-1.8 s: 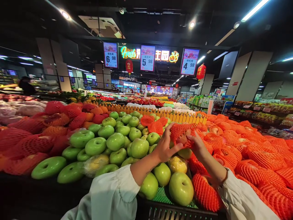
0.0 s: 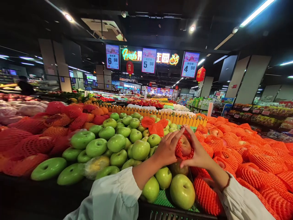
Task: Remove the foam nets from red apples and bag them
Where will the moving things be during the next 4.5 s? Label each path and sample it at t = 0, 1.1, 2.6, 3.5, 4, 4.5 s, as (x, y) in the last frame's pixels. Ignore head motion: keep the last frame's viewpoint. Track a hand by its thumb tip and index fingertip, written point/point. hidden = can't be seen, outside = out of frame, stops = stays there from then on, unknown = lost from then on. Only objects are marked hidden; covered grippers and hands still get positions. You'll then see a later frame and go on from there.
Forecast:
red apple in orange foam net: (185, 146) (217, 112) hidden hidden hidden hidden
left hand: (184, 156)/(183, 129) (183, 155)/(183, 135) (188, 157)/(182, 140) (190, 158)/(182, 141) (189, 156)/(182, 140) (176, 137)/(170, 121)
right hand: (179, 168)/(185, 127) (208, 111)/(225, 108) unknown

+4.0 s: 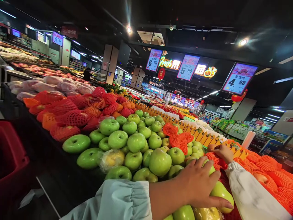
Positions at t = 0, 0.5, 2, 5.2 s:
red apple: hidden (223, 123) (222, 173) (228, 173)
orange foam net: (178, 143) (178, 143) (235, 149) (238, 187)
left hand: (234, 210)/(218, 174) (213, 168)/(210, 141) (220, 191)/(218, 156) (217, 173)/(215, 170)
right hand: (210, 147)/(217, 151) (224, 133)/(225, 122) (235, 149)/(241, 148) unknown

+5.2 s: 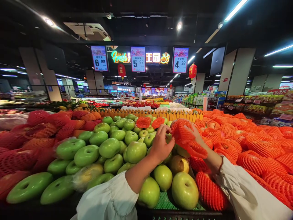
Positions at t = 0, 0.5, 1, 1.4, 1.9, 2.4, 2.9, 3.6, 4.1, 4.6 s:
red apple: (179, 133) (175, 136) (175, 139) (174, 138) (176, 140) (172, 135) (173, 136) (175, 138) (174, 139) (180, 136)
orange foam net: (187, 137) (177, 138) (177, 143) (176, 141) (180, 140) (173, 135) (174, 135) (176, 140) (174, 135) (181, 133)
left hand: (173, 136)/(172, 134) (168, 132)/(163, 128) unknown

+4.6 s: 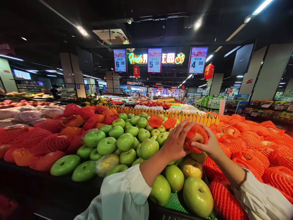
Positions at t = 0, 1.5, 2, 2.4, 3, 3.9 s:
red apple: (195, 139) (194, 138) (216, 122) (196, 108) (191, 121) hidden
orange foam net: (196, 136) (194, 135) (214, 120) (195, 109) (191, 122) hidden
left hand: (195, 147)/(195, 124) (192, 145)/(193, 125) (187, 144)/(184, 131) (187, 154)/(185, 140) (189, 156)/(185, 139) (189, 157)/(185, 139)
right hand: (188, 143)/(192, 125) (184, 151)/(190, 124) (206, 123)/(218, 119) (190, 111)/(198, 105) (189, 126)/(194, 118) (188, 129)/(192, 123)

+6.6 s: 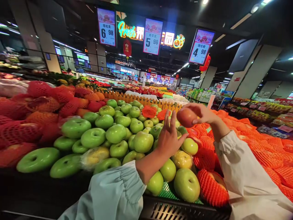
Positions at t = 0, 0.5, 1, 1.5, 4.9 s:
red apple: (187, 117) (189, 135) (189, 137) (186, 137) (189, 133)
orange foam net: (163, 114) (163, 114) (170, 104) (195, 121) (203, 143)
left hand: (186, 132)/(175, 111) (195, 143)/(196, 128) (193, 145)/(196, 128) (188, 144)/(190, 126) (193, 140)/(182, 117)
right hand: (191, 122)/(183, 109) (169, 112)/(172, 107) (176, 107)/(177, 105) (194, 127)/(198, 127) unknown

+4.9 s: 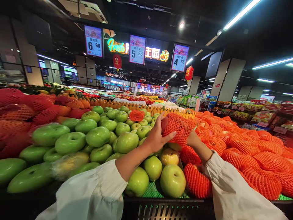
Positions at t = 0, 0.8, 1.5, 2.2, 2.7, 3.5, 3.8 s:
red apple: (172, 128) (166, 121) (168, 121) (170, 122) (172, 123) (170, 124) (174, 125)
orange foam net: (179, 129) (172, 121) (172, 120) (174, 122) (175, 123) (171, 124) (174, 125)
left hand: (176, 133)/(165, 113) (176, 132)/(162, 111) (173, 128)/(162, 113) (172, 128)/(162, 122) (171, 126)/(166, 124) (156, 117)/(155, 118) (173, 138)/(172, 114)

